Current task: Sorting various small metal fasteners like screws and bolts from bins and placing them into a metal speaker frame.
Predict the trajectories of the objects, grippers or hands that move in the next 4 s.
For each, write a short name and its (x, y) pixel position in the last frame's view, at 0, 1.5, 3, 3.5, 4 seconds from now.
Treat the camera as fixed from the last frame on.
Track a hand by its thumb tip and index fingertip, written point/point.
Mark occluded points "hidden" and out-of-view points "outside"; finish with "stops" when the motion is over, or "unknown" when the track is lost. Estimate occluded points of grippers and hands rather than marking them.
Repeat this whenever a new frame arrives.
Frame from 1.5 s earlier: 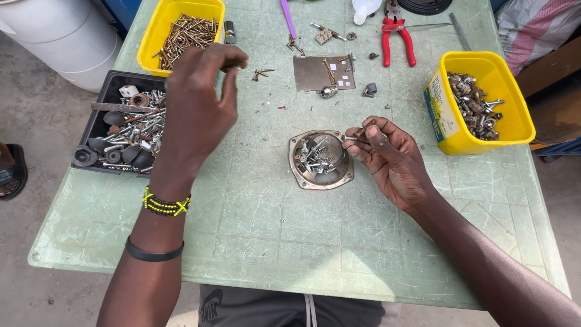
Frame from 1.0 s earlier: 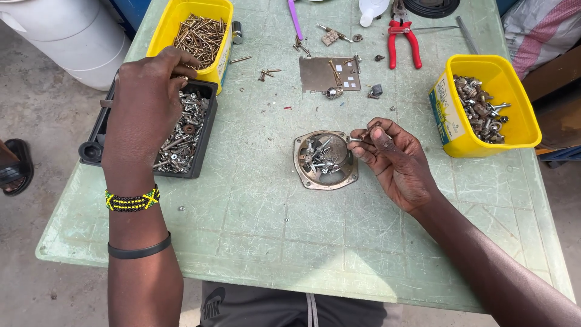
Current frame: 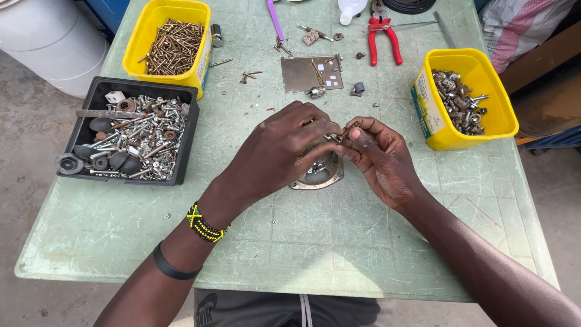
left hand: (337, 150)/(339, 129) (337, 148)/(339, 135) (148, 89)/(143, 65) (249, 102)/(266, 90) (322, 149)/(318, 144)
right hand: (354, 135)/(348, 130) (348, 144)/(348, 134) (341, 146)/(332, 143) (342, 145)/(335, 136) (326, 155)/(320, 141)

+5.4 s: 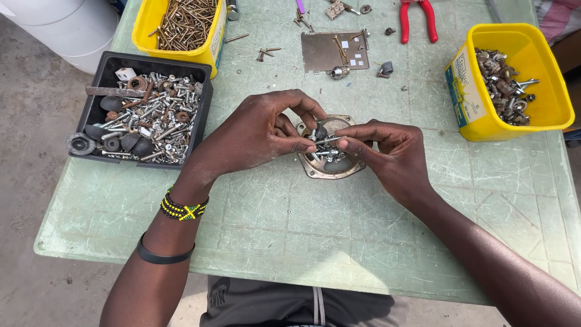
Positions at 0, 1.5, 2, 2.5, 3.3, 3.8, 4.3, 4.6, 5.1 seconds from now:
long silver bolt with washer: (329, 140) (326, 144) (338, 132) (339, 133) (337, 133) (339, 133) (316, 115) (147, 86) (161, 110)
left hand: (316, 153)/(322, 120) (302, 165)/(322, 134) (304, 160)/(325, 133) (317, 154)/(327, 132) (318, 143)/(327, 139) (324, 149)/(328, 139) (307, 112)/(308, 105) (183, 95)/(178, 89) (331, 129)/(338, 104)
right hand: (340, 143)/(337, 132) (341, 143)/(338, 134) (354, 135)/(349, 126) (354, 134)/(347, 126) (352, 133)/(343, 124) (355, 130)/(345, 122) (354, 136)/(345, 121) (356, 136)/(344, 132) (354, 147)/(350, 132)

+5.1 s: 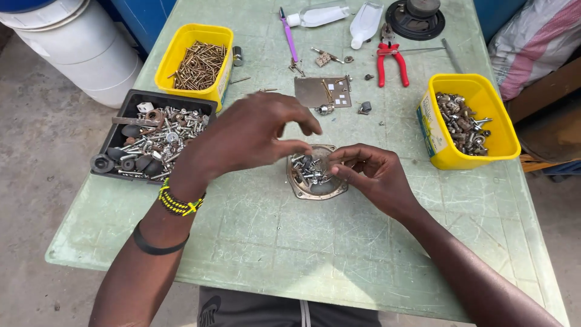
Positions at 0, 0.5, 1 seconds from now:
left hand: (311, 155)/(316, 135) (309, 177)/(317, 169) (294, 177)/(316, 146)
right hand: (333, 171)/(330, 159) (318, 175)/(314, 167) (304, 185)/(308, 168)

